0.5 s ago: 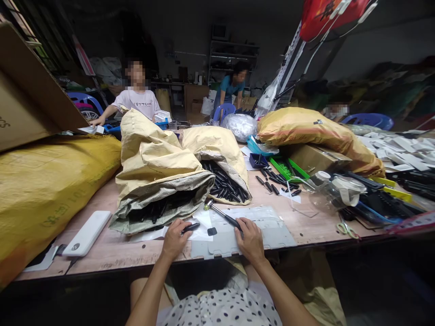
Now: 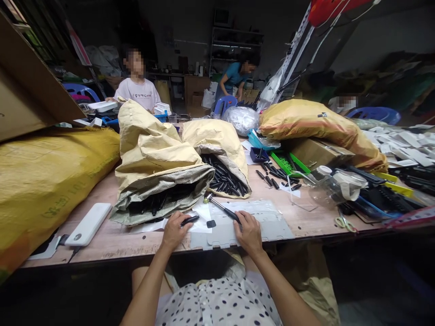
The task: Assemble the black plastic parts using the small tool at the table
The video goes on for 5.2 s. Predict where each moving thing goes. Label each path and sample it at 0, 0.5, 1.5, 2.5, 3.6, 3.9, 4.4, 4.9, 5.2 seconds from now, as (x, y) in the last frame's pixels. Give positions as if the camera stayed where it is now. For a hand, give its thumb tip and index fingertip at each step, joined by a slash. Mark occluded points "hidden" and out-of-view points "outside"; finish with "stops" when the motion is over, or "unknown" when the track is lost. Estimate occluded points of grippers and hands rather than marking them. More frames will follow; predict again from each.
small yellow-tipped mallet: (227, 211) (228, 211) (219, 225) (212, 229) (225, 217) stops
black plastic part: (189, 220) (189, 220) (190, 220) (188, 221) (207, 278) hidden hidden hidden hidden
black plastic part: hidden hidden hidden hidden hidden hidden hidden (162, 204) (192, 218)
left hand: (189, 222)/(192, 218) (189, 222)/(192, 216) (192, 221)/(193, 218) (193, 221)/(193, 218) (207, 285)/(210, 282) (198, 270)/(199, 264) (167, 203)/(166, 202) (166, 201)/(164, 202) (189, 220)/(190, 218)
right hand: (236, 220)/(232, 212) (237, 220)/(233, 213) (222, 232)/(216, 223) (215, 235)/(207, 225) (226, 219)/(222, 213) stops

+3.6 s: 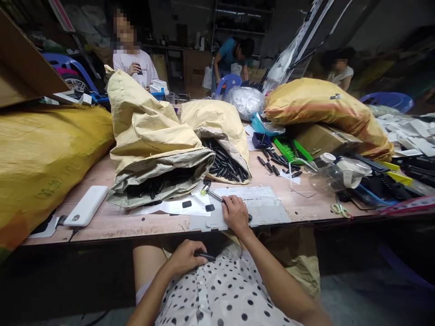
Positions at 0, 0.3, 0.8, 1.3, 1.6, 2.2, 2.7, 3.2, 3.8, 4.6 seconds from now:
small yellow-tipped mallet: (223, 201) (222, 201) (222, 201) (222, 201) (223, 200) (222, 205) (214, 213) (212, 213) (224, 198) (222, 197)
black plastic part: hidden hidden hidden (160, 188) (190, 202) (194, 208) (192, 206) (192, 206) (193, 206) (197, 247)
left hand: (204, 261)/(207, 259) (195, 248)/(197, 243) (165, 187)/(164, 187) (164, 186)/(162, 187) (188, 204)/(188, 202) (194, 209)/(194, 207) (193, 208)/(194, 204) (193, 207)/(194, 205) (192, 209)/(194, 204) (196, 250)/(198, 250)
right hand: (224, 203)/(220, 198) (223, 203)/(220, 198) (223, 203)/(219, 197) (223, 203)/(220, 198) (223, 203)/(220, 198) (223, 206)/(217, 204) (219, 220)/(209, 210) (218, 221)/(207, 209) (224, 198)/(218, 193) (221, 198)/(217, 193)

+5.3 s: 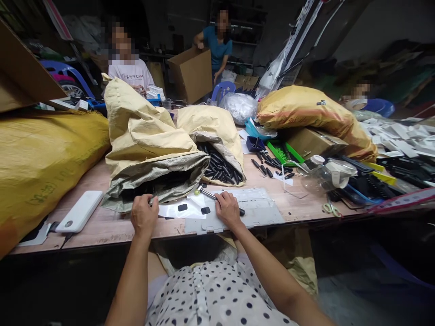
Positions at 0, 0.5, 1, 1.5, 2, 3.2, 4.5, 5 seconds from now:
small yellow-tipped mallet: (218, 199) (217, 200) (219, 199) (212, 209) (210, 215) (207, 214) (219, 204) (218, 204)
black plastic part: (151, 200) (151, 201) (187, 207) (189, 206) (187, 210) (188, 208) hidden hidden
left hand: (156, 197)/(154, 198) (152, 202)/(152, 200) (187, 209)/(188, 204) (188, 208)/(190, 203) (187, 211)/(189, 207) (187, 212)/(185, 196) (195, 252)/(195, 247) (173, 186)/(173, 185)
right hand: (217, 201)/(213, 197) (216, 201)/(212, 196) (215, 199)/(213, 196) (213, 208)/(207, 207) (211, 217)/(204, 211) (209, 215)/(201, 209) (216, 203)/(214, 201) (215, 203)/(213, 201)

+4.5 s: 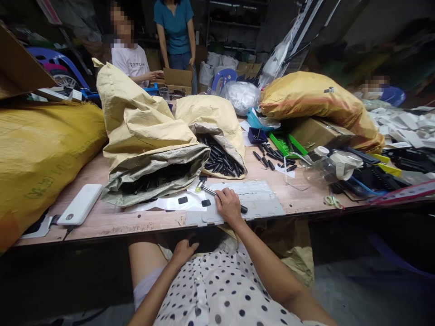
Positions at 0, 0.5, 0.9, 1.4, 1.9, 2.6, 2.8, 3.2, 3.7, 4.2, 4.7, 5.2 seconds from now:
small yellow-tipped mallet: (220, 197) (219, 196) (218, 196) (220, 196) (216, 209) (211, 211) (211, 211) (219, 195) stops
black plastic part: hidden hidden (171, 181) (192, 205) (192, 204) (190, 205) (190, 205) (191, 206) (204, 234) hidden hidden hidden
left hand: (196, 243)/(196, 238) (173, 179)/(173, 178) (171, 182)/(172, 179) (192, 206)/(193, 202) (192, 205)/(194, 203) (194, 205)/(194, 204) (193, 206)/(195, 203) (193, 206)/(194, 204) (201, 234)/(205, 230) (191, 246)/(197, 237) (160, 183)/(160, 184) (166, 186)/(164, 187)
right hand: (216, 196)/(214, 193) (215, 196)/(213, 193) (215, 196)/(213, 194) (215, 195)/(214, 194) (217, 209)/(210, 205) (213, 213)/(206, 209) (213, 212)/(205, 208) (215, 194)/(212, 192) stops

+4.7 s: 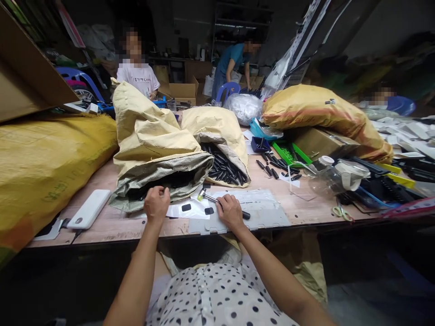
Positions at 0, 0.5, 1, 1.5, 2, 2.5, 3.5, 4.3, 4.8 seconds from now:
small yellow-tipped mallet: (221, 204) (221, 203) (223, 203) (222, 216) (218, 217) (225, 205) (223, 200) stops
black plastic part: hidden (168, 192) (198, 210) (199, 211) (200, 212) (200, 212) (192, 247) hidden hidden
left hand: (165, 189)/(165, 190) (171, 193)/(168, 193) (197, 212)/(198, 209) (198, 212)/(198, 211) (198, 213)/(198, 212) (198, 213)/(198, 212) (192, 251)/(197, 246) (181, 187)/(182, 183) (183, 189)/(183, 186)
right hand: (217, 202)/(216, 201) (217, 202)/(215, 202) (219, 202)/(216, 200) (224, 217)/(217, 212) (220, 219)/(213, 214) (223, 204)/(217, 201) (219, 198)/(218, 197) stops

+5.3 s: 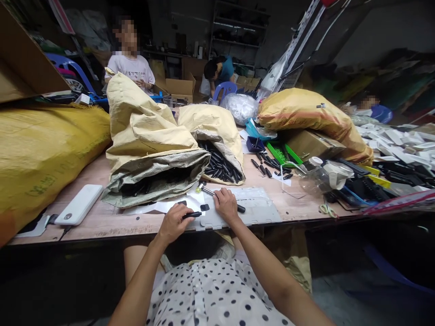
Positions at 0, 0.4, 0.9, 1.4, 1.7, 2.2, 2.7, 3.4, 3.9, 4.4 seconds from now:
small yellow-tipped mallet: (219, 197) (220, 197) (212, 210) (205, 212) (211, 205) (215, 198) stops
black plastic part: (192, 215) (186, 206) (186, 205) (184, 206) (187, 206) (189, 213) hidden hidden hidden hidden
black plastic part: hidden hidden hidden hidden hidden hidden hidden hidden (169, 195) (191, 206)
left hand: (192, 215)/(193, 214) (187, 207)/(189, 203) (187, 206)/(189, 203) (188, 206)/(188, 206) (188, 206)/(189, 204) (191, 215)/(193, 212) (191, 250)/(192, 245) (152, 186)/(150, 188) (170, 197)/(168, 195) (189, 208)/(191, 205)
right hand: (214, 195)/(213, 195) (217, 196)/(214, 195) (212, 211)/(206, 207) (206, 212)/(200, 210) (210, 203)/(204, 201) (209, 196)/(208, 195) stops

